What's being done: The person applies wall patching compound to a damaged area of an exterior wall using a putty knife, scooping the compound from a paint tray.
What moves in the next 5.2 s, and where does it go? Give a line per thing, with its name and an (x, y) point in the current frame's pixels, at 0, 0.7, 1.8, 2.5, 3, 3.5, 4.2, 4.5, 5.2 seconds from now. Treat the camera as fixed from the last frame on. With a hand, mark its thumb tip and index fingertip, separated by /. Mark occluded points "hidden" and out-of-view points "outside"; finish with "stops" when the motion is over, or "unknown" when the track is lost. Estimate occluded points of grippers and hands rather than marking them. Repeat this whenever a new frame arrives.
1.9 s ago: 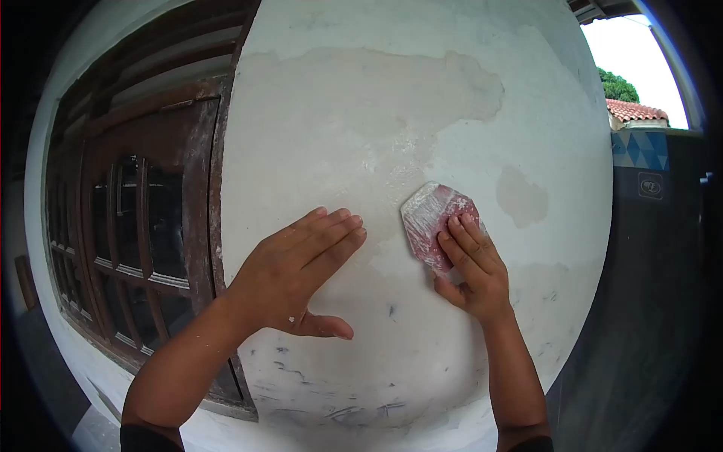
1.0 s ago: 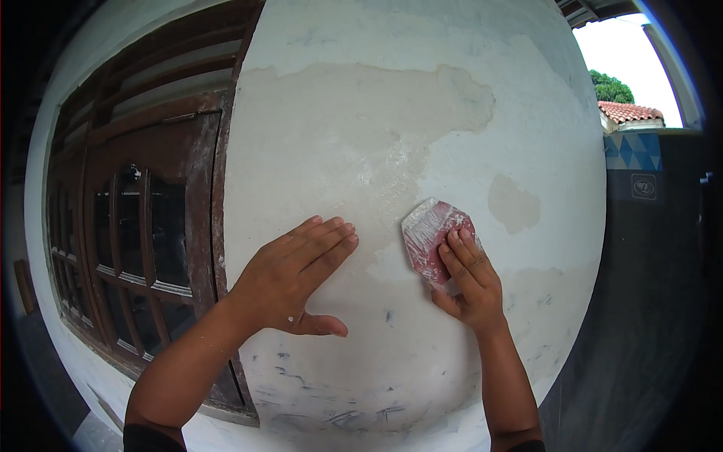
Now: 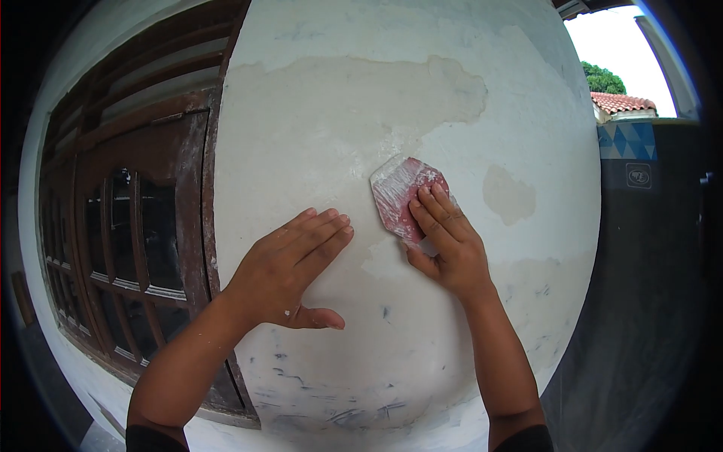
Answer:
red plastic putty scraper: (408, 198) (443, 193) (435, 221) (396, 211) (390, 211) (428, 234) (415, 234) (413, 224) (426, 231)
left hand: (350, 333)/(347, 230) (339, 345)/(337, 235) (341, 348)/(341, 237) unknown
right hand: (410, 243)/(414, 202) (437, 233)/(445, 198) (431, 263)/(437, 228) (402, 257)/(400, 220) (401, 257)/(395, 221) (431, 272)/(429, 241) (420, 276)/(418, 245) (419, 268)/(415, 237) (429, 272)/(427, 245)

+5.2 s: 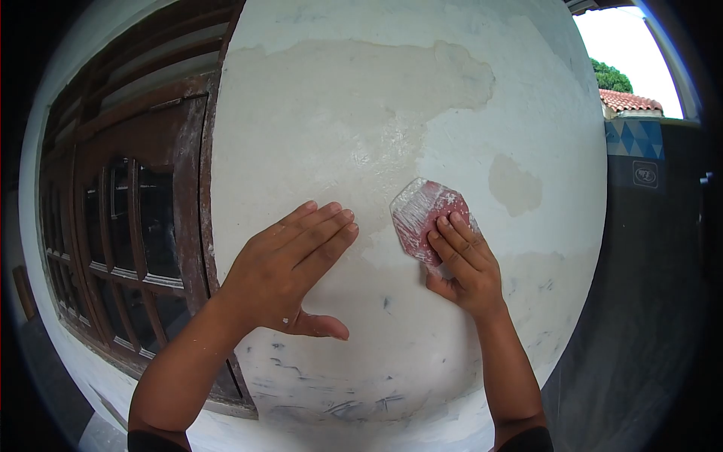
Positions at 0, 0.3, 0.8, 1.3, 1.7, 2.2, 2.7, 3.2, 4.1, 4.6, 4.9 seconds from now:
red plastic putty scraper: (429, 219) (431, 222) (425, 212) (410, 210) (404, 193) (416, 225) (436, 314) (460, 432) outside outside outside
right hand: (432, 262)/(431, 234) (433, 266)/(433, 236) (427, 256)/(428, 225) (416, 257)/(414, 225) (409, 242)/(409, 208) (416, 270)/(417, 241) (426, 352)/(434, 332) (478, 446)/(471, 434) outside outside outside

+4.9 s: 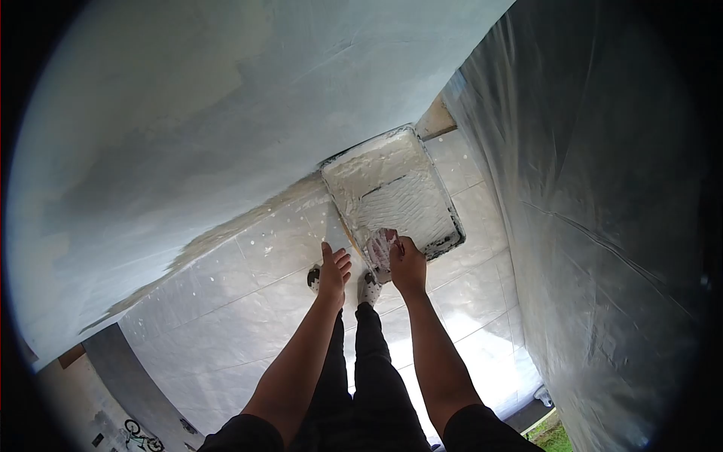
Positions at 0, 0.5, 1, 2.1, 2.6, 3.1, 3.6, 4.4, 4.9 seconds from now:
red plastic putty scraper: (383, 249) (376, 243) (377, 247) (379, 242) (385, 229) (373, 247) (396, 233) (371, 235) (380, 234)
right hand: (394, 244)/(397, 240) (387, 240)/(388, 233) (387, 244)/(387, 238) (389, 239)/(391, 235) (395, 224)/(395, 219) (383, 244)/(385, 236) (404, 228)/(406, 225) (382, 230)/(382, 224) (388, 230)/(391, 224)

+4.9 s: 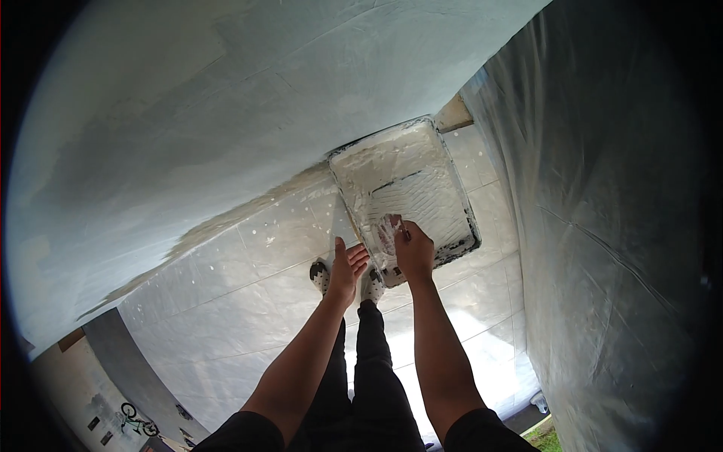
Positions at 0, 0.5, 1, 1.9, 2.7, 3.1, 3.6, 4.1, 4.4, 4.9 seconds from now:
red plastic putty scraper: (390, 234) (395, 253) (392, 247) (389, 253) (404, 249) (415, 267) outside hidden hidden hidden
right hand: (400, 231)/(403, 224) (407, 253)/(409, 247) (403, 245)/(405, 238) (400, 252)/(402, 246) (414, 246)/(411, 242) (434, 293)/(432, 268) (595, 451)/outside unknown

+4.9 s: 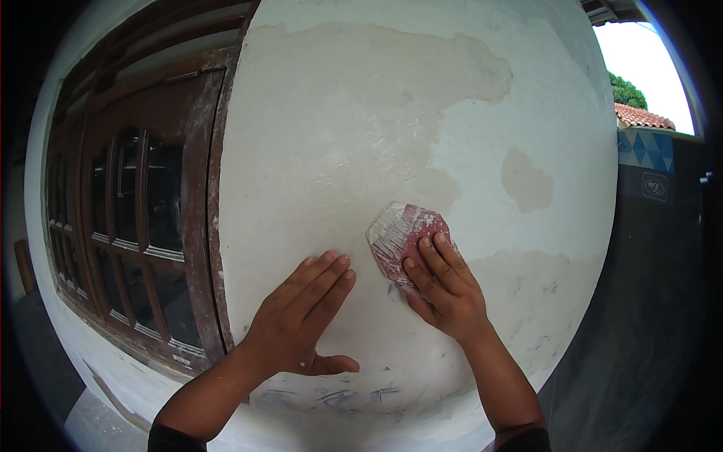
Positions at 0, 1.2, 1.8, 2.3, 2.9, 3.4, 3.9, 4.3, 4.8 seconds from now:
red plastic putty scraper: (407, 242) (421, 247) (415, 234) (424, 247) (420, 246) (426, 245) (422, 247) (426, 249) (470, 228)
right hand: (411, 290)/(408, 260) (423, 292)/(421, 266) (423, 282)/(420, 257) (428, 291)/(426, 269) (427, 291)/(424, 269) (432, 289)/(427, 270) (429, 288)/(425, 276) (433, 293)/(428, 283) (458, 292)/(466, 271)

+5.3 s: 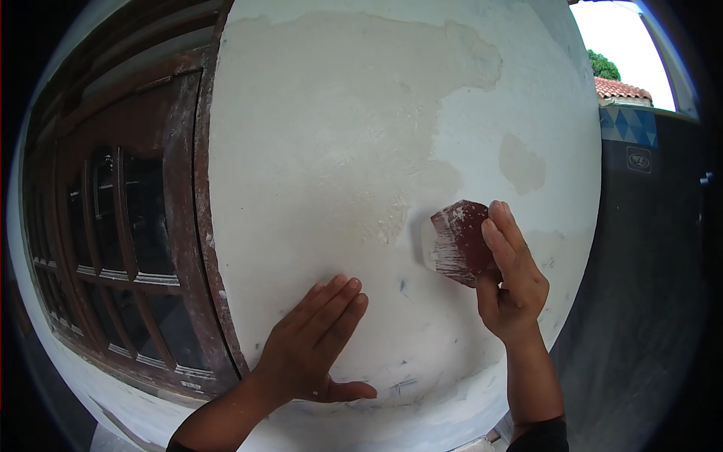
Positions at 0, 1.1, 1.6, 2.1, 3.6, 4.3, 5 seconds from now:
red plastic putty scraper: (462, 243) (430, 243) (423, 253) (416, 257) (439, 241) (434, 234) (432, 236)
left hand: (385, 391)/(361, 300) (315, 332)/(347, 324) (343, 335)/(310, 270) (328, 355)/(304, 280) (338, 342)/(300, 254) (362, 337)/(318, 249) (371, 330)/(325, 249)
right hand: (493, 268)/(482, 225) (453, 257)/(461, 250) (443, 270)/(447, 267) (435, 271)/(441, 268) (461, 250)/(463, 246) (459, 240)/(463, 233) (457, 240)/(460, 230)

